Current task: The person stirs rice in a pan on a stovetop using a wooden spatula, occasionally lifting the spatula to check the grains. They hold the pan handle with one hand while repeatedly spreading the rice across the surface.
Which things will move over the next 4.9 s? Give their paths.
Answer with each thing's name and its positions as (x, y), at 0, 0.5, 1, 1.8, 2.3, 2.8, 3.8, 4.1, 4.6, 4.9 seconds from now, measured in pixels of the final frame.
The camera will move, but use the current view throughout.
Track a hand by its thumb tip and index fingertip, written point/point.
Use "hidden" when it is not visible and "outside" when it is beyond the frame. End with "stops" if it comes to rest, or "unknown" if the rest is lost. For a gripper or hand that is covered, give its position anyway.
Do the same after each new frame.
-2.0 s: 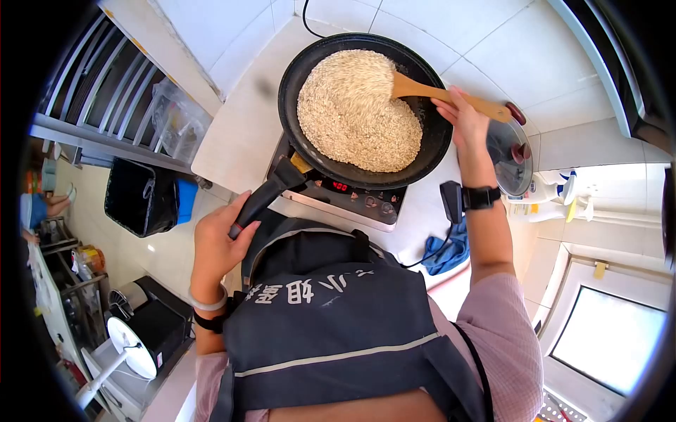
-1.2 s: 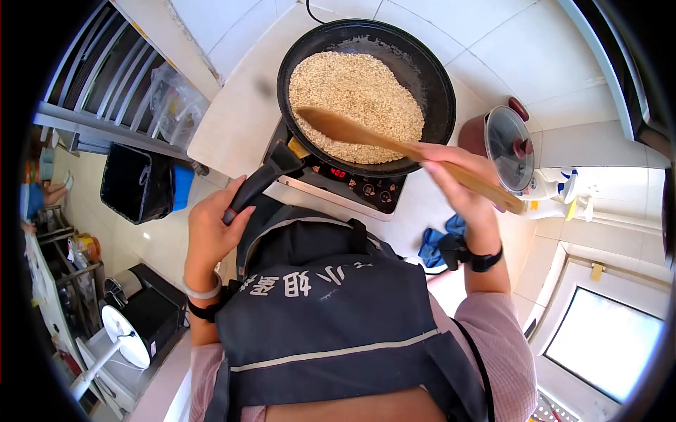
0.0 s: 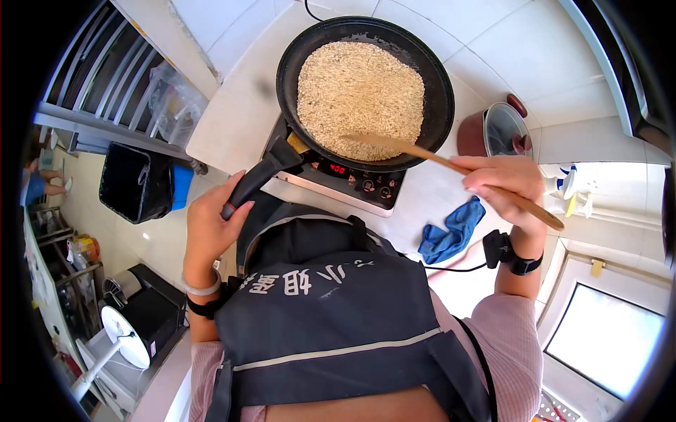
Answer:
wooden spatula: (446, 162) (456, 98) (448, 93) (468, 168) (443, 87) (460, 103) (382, 121) (438, 107) (395, 106) (452, 147)
right hand: (466, 181)/(467, 174) (472, 102)/(472, 98) (460, 85)/(459, 85) (486, 189)/(483, 178) (446, 92)/(443, 85) (478, 96)/(475, 96) (388, 125)/(386, 116) (445, 104)/(444, 96) (408, 120)/(400, 110) (463, 164)/(461, 156)

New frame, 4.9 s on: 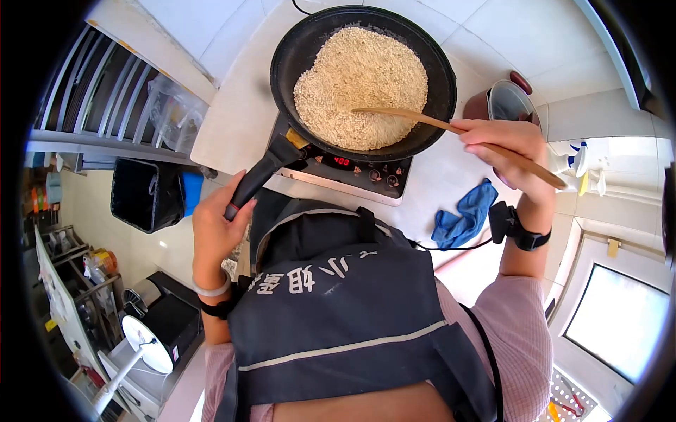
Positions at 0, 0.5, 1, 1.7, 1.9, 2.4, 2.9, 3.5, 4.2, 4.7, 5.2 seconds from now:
wooden spatula: (452, 129) (405, 95) (493, 89) (408, 113) (429, 128) (412, 132) (394, 137) (438, 61) (430, 155) (407, 56) (481, 137)
left hand: (251, 202)/(243, 170) (251, 203)/(243, 170) (250, 201)/(243, 169) (229, 216)/(204, 160) (198, 380)/(159, 330) outside outside (258, 205)/(241, 174) (260, 198)/(247, 171) stops
right hand: (466, 146)/(463, 138) (382, 94)/(380, 85) (483, 76)/(488, 75) (408, 121)/(404, 113) (430, 136)/(429, 125) unknown

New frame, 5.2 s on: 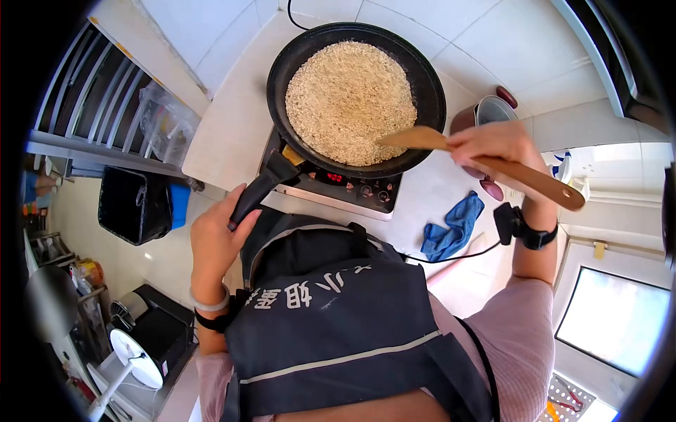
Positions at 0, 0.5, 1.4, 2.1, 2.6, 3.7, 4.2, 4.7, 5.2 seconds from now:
wooden spatula: (473, 156) (412, 89) (420, 86) (346, 171) (445, 107) (429, 155) (385, 116) (483, 148) (417, 100)
left hand: (256, 211)/(243, 183) (257, 212)/(244, 182) (251, 209)/(241, 177) (236, 199)/(232, 167) stops
right hand: (465, 158)/(463, 152) (396, 89)/(395, 83) (402, 71)/(404, 70) (332, 167)/(331, 154) (431, 94)/(436, 94) (427, 164)/(423, 154) (378, 125)/(373, 116) (477, 130)/(477, 131) (397, 84)/(399, 80)

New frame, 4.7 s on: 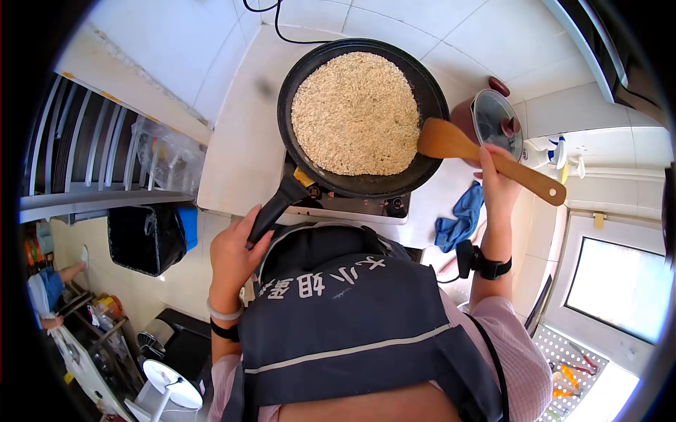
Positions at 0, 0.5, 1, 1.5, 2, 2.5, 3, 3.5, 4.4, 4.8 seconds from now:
wooden spatula: (486, 157) (423, 118) (416, 190) (439, 127) (427, 55) (432, 123) (450, 180) (469, 116) (413, 159) (401, 182)
right hand: (480, 142)/(480, 141) (404, 105)/(404, 98) (408, 195)/(405, 185) (427, 121)/(429, 116) (422, 48)/(420, 45) (418, 134)/(414, 131) (441, 181)/(436, 177) (460, 108)/(459, 102) (412, 165)/(407, 160) (386, 182)/(383, 175)

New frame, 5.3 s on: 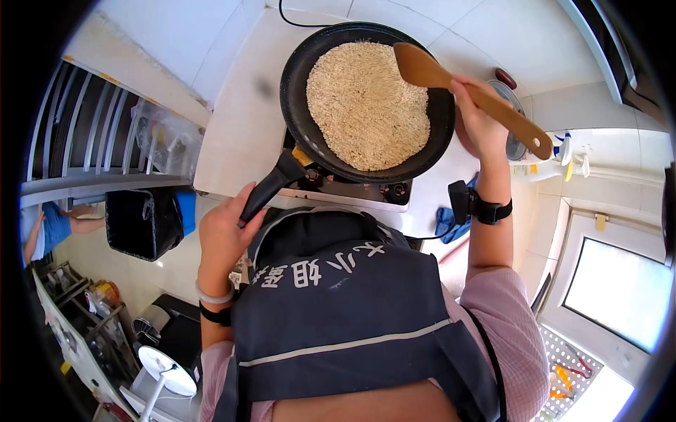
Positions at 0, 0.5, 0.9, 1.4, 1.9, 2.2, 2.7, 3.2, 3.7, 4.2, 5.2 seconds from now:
wooden spatula: (468, 93) (422, 152) (424, 135) (442, 130) (428, 137) (475, 141) (456, 158) (427, 132) (489, 120) (419, 89) (432, 88)
right hand: (451, 80)/(452, 75) (422, 151)/(416, 142) (409, 140)/(405, 132) (432, 119)/(434, 112) (415, 127)/(415, 119) (465, 130)/(467, 125) (461, 167)/(456, 159) (410, 130)/(402, 122) (484, 108)/(485, 103) (409, 86)/(406, 79) (412, 79)/(412, 75)

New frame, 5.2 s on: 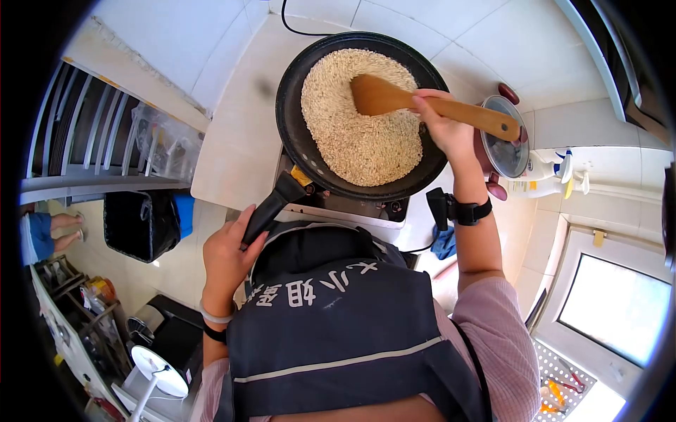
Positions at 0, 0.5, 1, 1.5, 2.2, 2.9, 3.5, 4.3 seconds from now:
wooden spatula: (433, 105) (481, 160) (405, 131) (469, 211) (440, 112) (413, 151) (463, 149) (444, 181)
right hand: (413, 96)/(414, 92) (475, 146)/(473, 141) (389, 127)/(385, 118) (465, 215)/(455, 206) (427, 104)/(428, 97) (407, 150)/(405, 142) (455, 145)/(458, 135) (453, 170)/(444, 165)

